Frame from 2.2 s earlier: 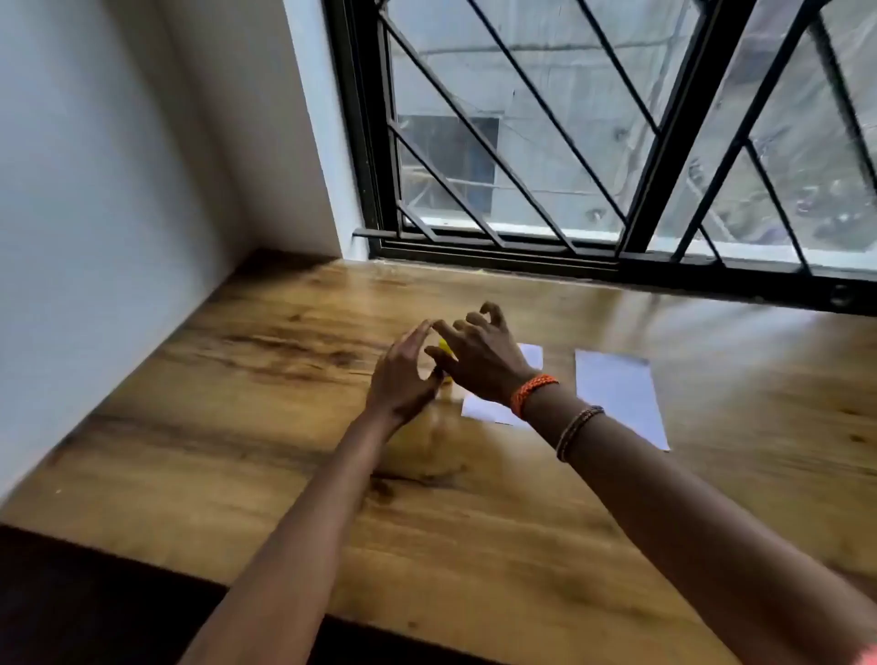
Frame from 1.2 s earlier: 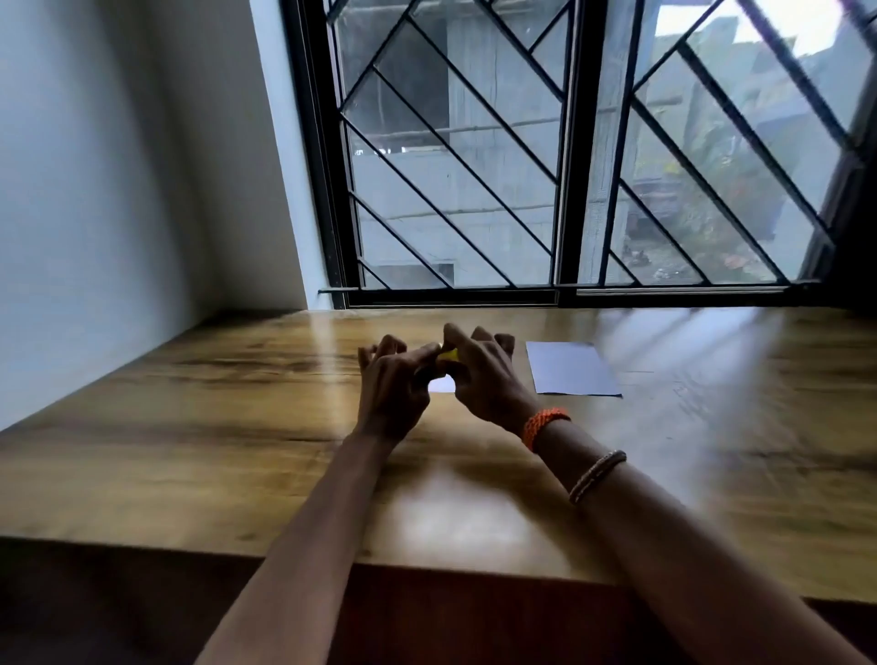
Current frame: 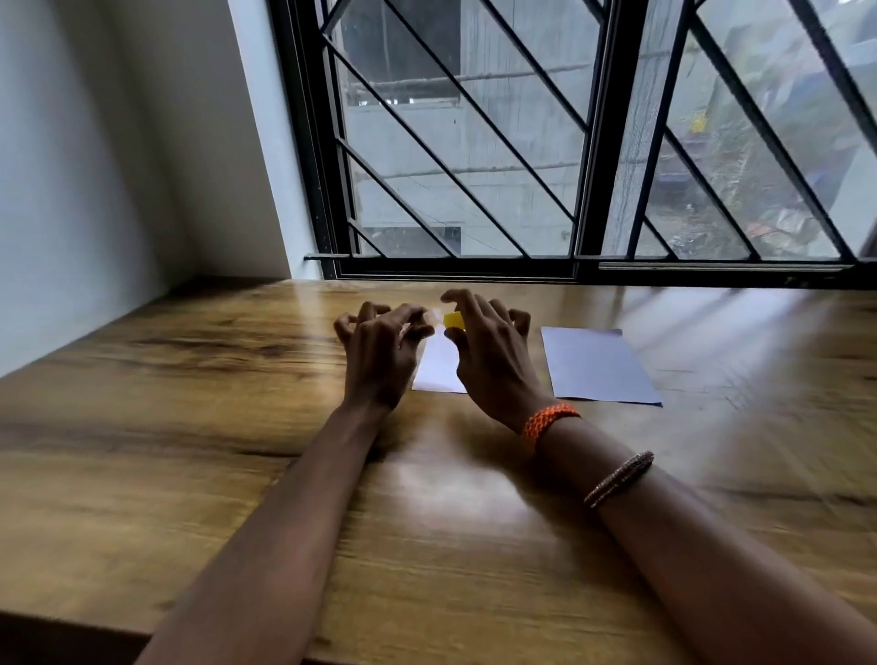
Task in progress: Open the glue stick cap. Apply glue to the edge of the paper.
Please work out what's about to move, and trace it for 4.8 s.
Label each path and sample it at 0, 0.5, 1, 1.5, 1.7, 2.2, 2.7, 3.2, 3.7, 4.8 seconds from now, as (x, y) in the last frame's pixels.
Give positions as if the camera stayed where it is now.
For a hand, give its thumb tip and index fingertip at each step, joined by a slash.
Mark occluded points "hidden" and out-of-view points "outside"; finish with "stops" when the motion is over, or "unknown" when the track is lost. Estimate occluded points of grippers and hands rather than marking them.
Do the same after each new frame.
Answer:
white glue stick with yellow base: (428, 318) (385, 321) (333, 306) (419, 295) (449, 302) (451, 302) (441, 294) (452, 299) (433, 300) (435, 295)
yellow glue stick cap: (454, 321) (422, 333) (356, 351) (348, 363) stops
left hand: (426, 322)/(426, 306) (384, 305)/(383, 306) (322, 287)/(317, 292) (401, 285)/(415, 294) (430, 300)/(436, 300) (438, 307)/(444, 294) (426, 297)/(427, 291) (438, 300)/(448, 280) (418, 292)/(419, 295) (421, 294)/(426, 289)
right hand: (457, 329)/(445, 301) (411, 338)/(421, 325) (341, 354)/(352, 325) (436, 317)/(440, 301) (469, 318)/(476, 303) (490, 286)/(471, 348) (461, 319)/(472, 299) (485, 296)/(465, 327) (448, 325)/(465, 308) (457, 310)/(465, 312)

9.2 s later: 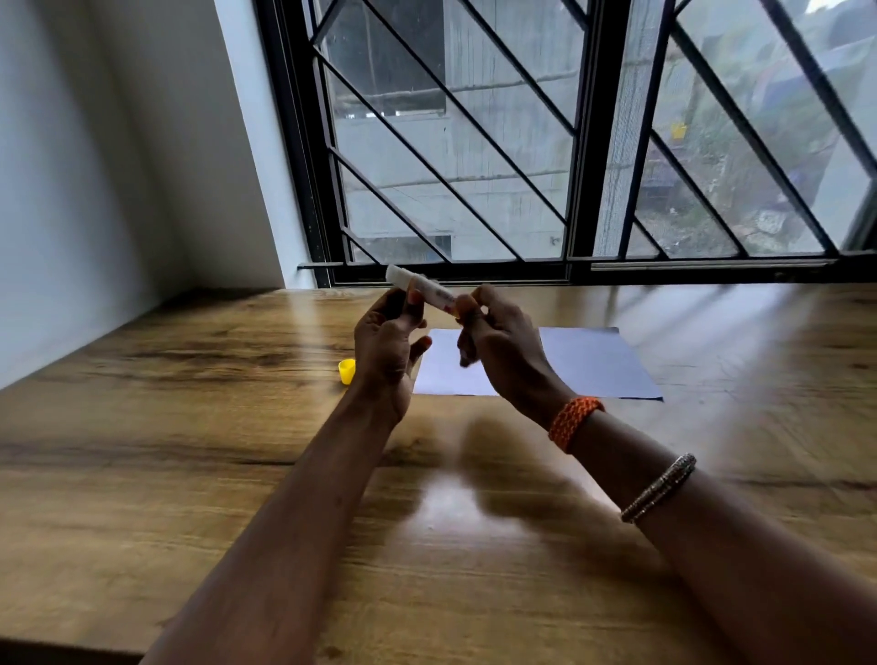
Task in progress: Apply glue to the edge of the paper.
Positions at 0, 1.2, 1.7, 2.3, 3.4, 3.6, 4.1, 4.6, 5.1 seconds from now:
white glue stick with yellow base: (430, 292) (430, 290) (433, 295) (453, 301) (519, 313) (504, 316) (495, 330) (476, 354) (477, 370)
white paper sheet: (463, 366) (463, 366) (463, 366) (463, 366) (502, 426) (516, 458) (521, 442) (498, 432) (518, 459)
left hand: (424, 288)/(430, 291) (425, 285)/(433, 293) (424, 295)/(432, 289) (451, 298)/(458, 297) (492, 425)/(490, 416) (489, 467)/(506, 448) (468, 454)/(453, 412) (439, 441)/(449, 415) (445, 452)/(455, 422)
right hand: (463, 295)/(462, 318) (453, 291)/(462, 296) (448, 304)/(469, 298) (462, 289)/(437, 309) (523, 303)/(515, 314) (500, 311)/(500, 316) (481, 322)/(481, 338) (460, 362)/(459, 357) (460, 391)/(461, 375)

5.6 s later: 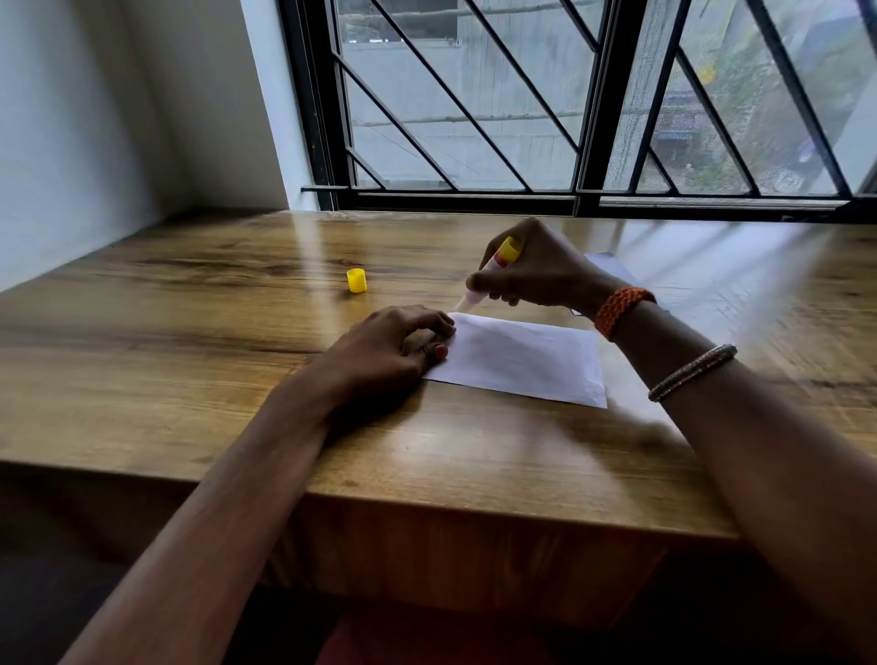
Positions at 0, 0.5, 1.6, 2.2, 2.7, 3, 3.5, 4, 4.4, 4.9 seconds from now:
white glue stick with yellow base: (489, 273) (478, 282) (556, 295) (615, 305) (629, 306) (631, 308) (630, 316) (637, 350) (709, 289) (582, 293)
white paper sheet: (518, 358) (518, 358) (518, 358) (518, 358) (518, 358) (518, 358) (518, 358) (518, 358) (470, 362) (476, 382)
left hand: (447, 348)/(459, 329) (446, 350)/(460, 330) (442, 347)/(458, 329) (438, 350)/(456, 332) (487, 328)/(539, 317) (549, 352)/(568, 337) (551, 350)/(578, 334) (550, 350)/(575, 331) (510, 333)/(494, 327) (491, 363)/(507, 328)
right hand: (467, 282)/(478, 282) (457, 289)/(468, 288) (536, 301)/(555, 308) (592, 310)/(611, 319) (604, 309)/(606, 317) (605, 309)/(609, 317) (602, 314)/(604, 324) (600, 344)/(606, 361) (681, 279)/(671, 294) (559, 292)/(559, 300)

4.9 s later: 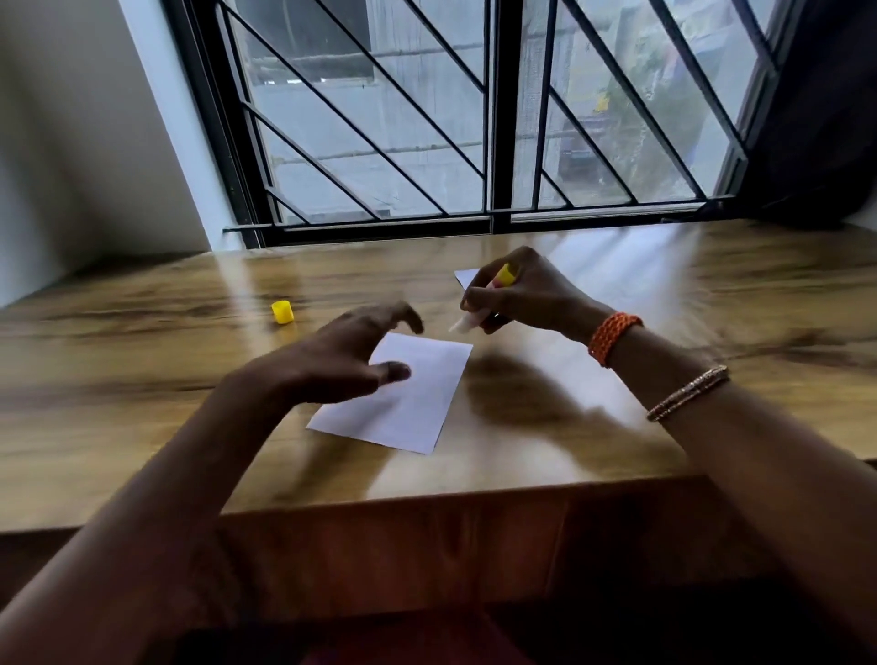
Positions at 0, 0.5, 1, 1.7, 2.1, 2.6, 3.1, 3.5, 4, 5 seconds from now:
white glue stick with yellow base: (485, 299) (472, 298) (466, 300) (471, 302) (480, 319) (494, 368) (492, 330) (478, 310) (463, 300) (459, 311)
white paper sheet: (399, 389) (412, 383) (409, 384) (409, 384) (409, 384) (409, 384) (381, 368) (382, 371) (381, 379) (380, 381)
left hand: (411, 370)/(423, 338) (420, 374)/(427, 336) (421, 375)/(429, 335) (425, 368)/(434, 329) (425, 369)/(434, 331) (424, 371)/(435, 332) (390, 346)/(348, 345) (414, 367)/(431, 334) (431, 369)/(417, 346) (417, 364)/(424, 338)
right hand: (466, 300)/(467, 307) (452, 300)/(456, 308) (447, 302)/(451, 308) (451, 304)/(455, 312) (456, 321)/(459, 327) (470, 367)/(473, 382) (470, 329)/(471, 344) (463, 309)/(463, 320) (446, 300)/(448, 311) (439, 307)/(442, 319)

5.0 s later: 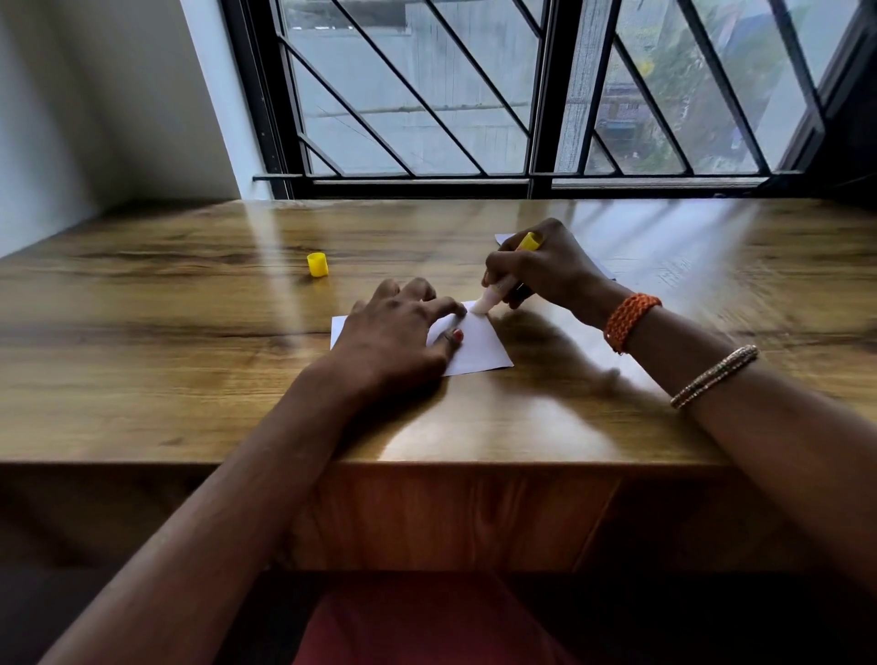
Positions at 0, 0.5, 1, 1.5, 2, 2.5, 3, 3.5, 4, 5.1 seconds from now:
white glue stick with yellow base: (506, 274) (505, 272) (523, 294) (535, 293) (529, 281) (491, 275) (503, 294) (560, 356) (560, 203) (411, 195)
white paper sheet: (418, 343) (418, 343) (418, 343) (417, 343) (445, 369) (446, 372) (447, 370) (447, 370) (446, 346) (445, 335)
left hand: (459, 327)/(466, 301) (459, 328)/(466, 302) (459, 328)/(466, 302) (461, 328)/(461, 305) (432, 309)/(396, 303) (465, 346)/(466, 312) (467, 345)/(464, 312) (463, 347)/(463, 316) (459, 333)/(484, 315) (315, 226)/(336, 215)
right hand: (484, 269)/(487, 282) (485, 267)/(484, 279) (502, 290)/(503, 305) (514, 291)/(515, 305) (511, 272)/(508, 288) (472, 270)/(474, 284) (486, 288)/(488, 302) (537, 348)/(536, 369) (548, 183)/(546, 190) (421, 185)/(395, 215)

